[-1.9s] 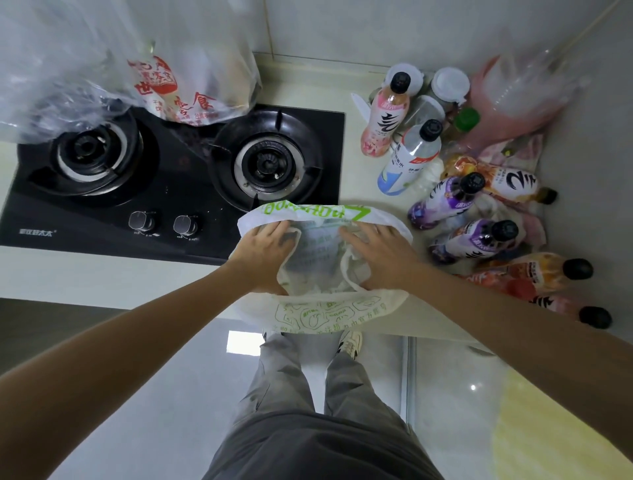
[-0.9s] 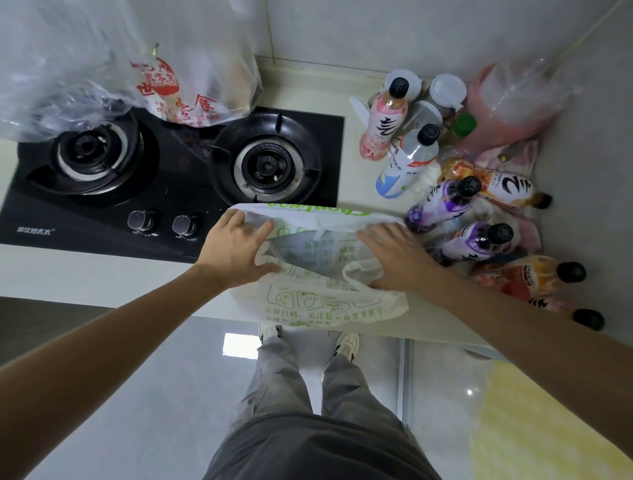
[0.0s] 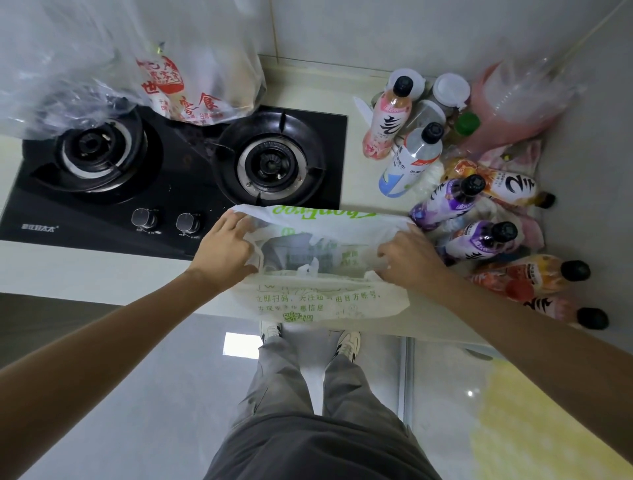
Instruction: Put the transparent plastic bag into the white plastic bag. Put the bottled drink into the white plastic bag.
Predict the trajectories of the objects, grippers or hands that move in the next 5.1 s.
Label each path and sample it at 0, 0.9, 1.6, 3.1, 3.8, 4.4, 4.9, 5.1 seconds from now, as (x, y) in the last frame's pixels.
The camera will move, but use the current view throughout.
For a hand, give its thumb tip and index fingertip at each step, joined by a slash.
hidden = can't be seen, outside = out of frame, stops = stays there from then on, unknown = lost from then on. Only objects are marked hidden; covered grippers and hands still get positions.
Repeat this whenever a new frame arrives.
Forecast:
white plastic bag with green print: (321, 265) (319, 268) (334, 279) (425, 263) stops
clear bottle with blue and white label: (410, 162) (410, 162) (410, 162) (412, 154) (350, 256) (380, 196) (383, 176) (380, 174)
purple drink bottle: (445, 202) (445, 202) (445, 202) (452, 190) (382, 246) (418, 198) (418, 176) (419, 176)
left hand: (249, 273)/(238, 259) (268, 293)/(263, 233) (288, 261)/(274, 217) (446, 122)/(437, 112) (373, 228)/(358, 219) (394, 174)/(384, 163) (397, 151)/(388, 139) (396, 148)/(382, 137)
right hand: (374, 271)/(387, 263) (364, 294)/(372, 228) (372, 252)/(380, 218) (474, 167)/(500, 170) (384, 224)/(402, 222) (423, 175)/(439, 167) (418, 153)/(436, 145) (416, 156)/(437, 143)

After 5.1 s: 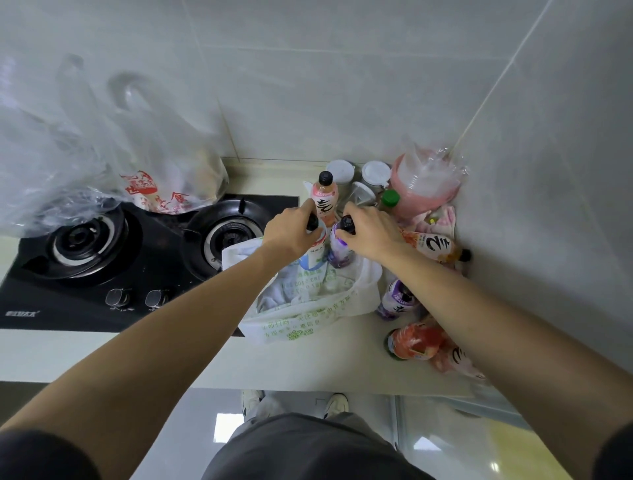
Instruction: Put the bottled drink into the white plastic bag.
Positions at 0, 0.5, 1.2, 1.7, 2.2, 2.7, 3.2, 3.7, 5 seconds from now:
purple drink bottle: (398, 298) (398, 298) (406, 310) (403, 304) (336, 266) (307, 274) (315, 279) stops
orange drink bottle: hidden hidden (454, 322) (450, 316) (383, 262) (341, 272) stops
left hand: (320, 225)/(308, 218) (343, 242)/(334, 223) (428, 300)/(423, 276) (419, 292)/(411, 279) (352, 242)/(335, 232) (315, 259)/(299, 252) (324, 268)/(309, 257) (333, 273)/(318, 253) (424, 347)/(407, 338)
right hand: (338, 230)/(350, 220) (360, 240)/(373, 230) (465, 315)/(476, 305) (457, 302)/(474, 303) (396, 242)/(412, 243) (342, 259)/(360, 262) (341, 263)/(358, 262) (358, 265)/(369, 259) (464, 354)/(481, 355)

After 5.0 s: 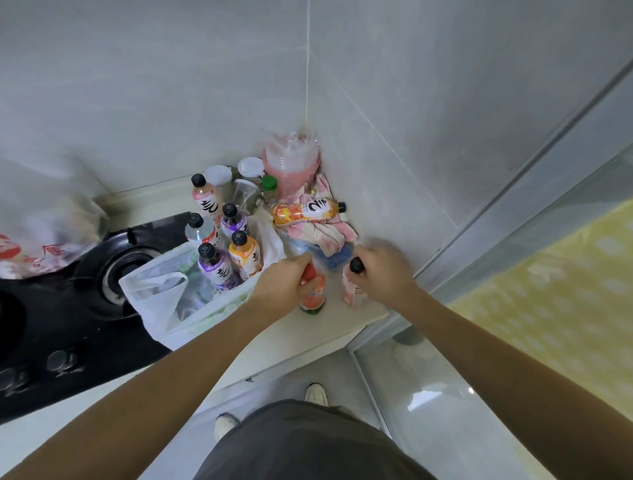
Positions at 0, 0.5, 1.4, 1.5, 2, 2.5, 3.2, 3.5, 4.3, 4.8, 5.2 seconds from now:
red drink bottle with red cap: (312, 289) (200, 299) (171, 290) (181, 287) (191, 283) (189, 282) stops
pink drink bottle: (354, 282) (242, 276) (180, 260) (180, 257) (176, 252) stops
pink drink bottle: (206, 197) (206, 197) (206, 197) (206, 197) (206, 197) (206, 197) (206, 197) (211, 196) (203, 208) (154, 201) (102, 235)
orange drink bottle: (309, 211) (309, 211) (309, 211) (309, 211) (309, 211) (309, 211) (309, 211) (297, 212) (296, 209) (266, 187) (197, 162)
left hand: (318, 278)/(302, 277) (190, 279)/(174, 283) (163, 276)/(147, 279) (173, 274)/(161, 273) (189, 273)/(177, 264) (184, 268)/(167, 265) (202, 195)/(188, 187) (214, 187)/(205, 170) (199, 187)/(189, 187) (141, 172)/(127, 172) (80, 203)/(65, 203)
right hand: (350, 272)/(361, 267) (228, 259)/(243, 256) (157, 245)/(166, 236) (158, 245)/(165, 233) (167, 245)/(164, 236) (163, 242)/(166, 231) (241, 198)/(245, 193) (293, 214)/(297, 194) (293, 212)/(307, 193) (253, 186)/(262, 170) (178, 162)/(190, 141)

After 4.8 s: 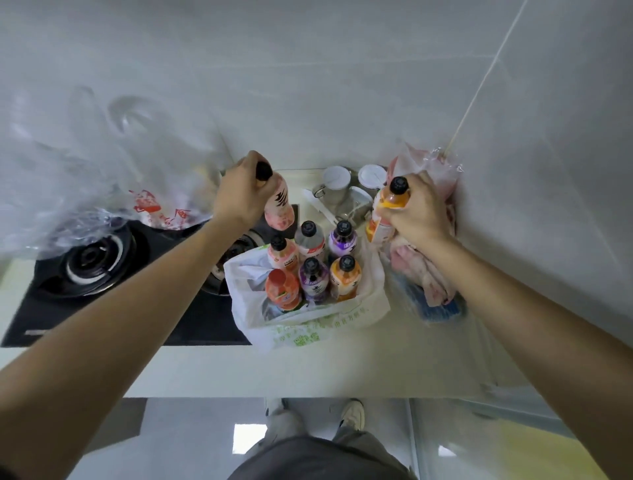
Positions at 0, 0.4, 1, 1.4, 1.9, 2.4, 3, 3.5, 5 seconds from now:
pink drink bottle: (276, 200) (226, 228) (146, 325) (155, 320) (162, 317) (158, 308) stops
orange drink bottle: (388, 210) (333, 173) (195, 290) (202, 309) (197, 308) (200, 312) stops
left hand: (276, 174)/(263, 170) (219, 200)/(208, 197) (130, 307)/(119, 307) (144, 313)/(133, 311) (150, 305)/(139, 301) (223, 277)/(218, 262) (246, 292)/(257, 279) (269, 295)/(266, 285) (223, 256)/(216, 253)
right hand: (379, 213)/(394, 196) (317, 179)/(337, 159) (159, 310)/(173, 285) (173, 333)/(178, 310) (171, 317)/(180, 286) (249, 258)/(260, 234) (377, 261)/(361, 256) (356, 291)/(373, 283) (385, 213)/(384, 221)

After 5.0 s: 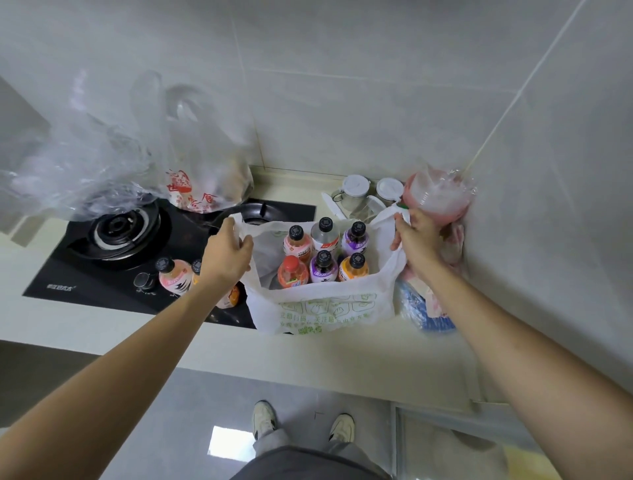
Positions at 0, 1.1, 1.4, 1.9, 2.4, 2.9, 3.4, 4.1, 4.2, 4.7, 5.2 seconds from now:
pink drink bottle: (177, 276) (181, 283) (177, 282) (155, 272) (219, 200) (246, 244) (263, 277) (265, 287) stops
orange drink bottle: (220, 289) (204, 286) (202, 285) (193, 252) (254, 172) (267, 206) (266, 236) (265, 247) (266, 248) (275, 263) (275, 262)
left hand: (246, 236)/(240, 232) (176, 272)/(166, 253) (175, 270)/(163, 267) (151, 247)/(133, 250) (204, 165)/(190, 165) (245, 218)/(232, 223) (257, 263)/(242, 266) (261, 274)/(246, 281) (260, 275)/(244, 282) (258, 277)/(240, 283) (269, 279)/(252, 278)
right hand: (399, 219)/(397, 226) (186, 276)/(190, 261) (190, 272)/(195, 258) (171, 223)/(188, 214) (236, 131)/(252, 130) (256, 181)/(273, 179) (256, 225)/(266, 219) (260, 238)/(262, 229) (262, 239)/(264, 231) (267, 252)/(272, 243) (271, 261)/(277, 247)

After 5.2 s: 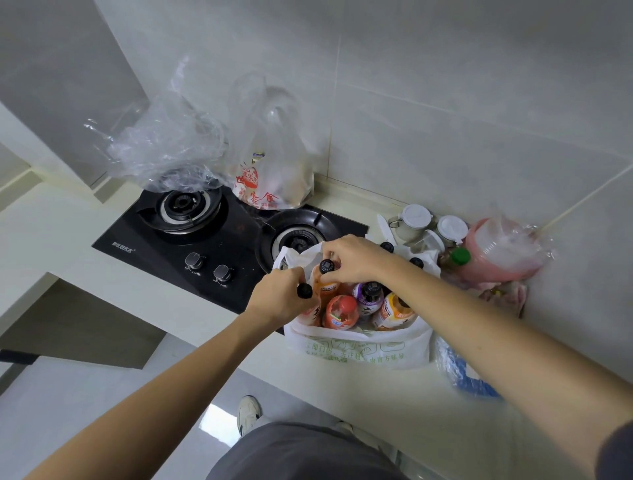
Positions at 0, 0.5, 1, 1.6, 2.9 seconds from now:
white plastic bag with green print: (358, 327) (358, 327) (359, 325) (367, 317) (428, 274)
left hand: (315, 295)/(298, 289) (315, 304)/(297, 288) (315, 309)/(300, 271) (351, 208)/(351, 190) (411, 133)/(430, 133)
right hand: (320, 278)/(329, 265) (356, 261)/(357, 246) (438, 279)/(447, 290) (464, 221)/(449, 231) (541, 176)/(527, 178)

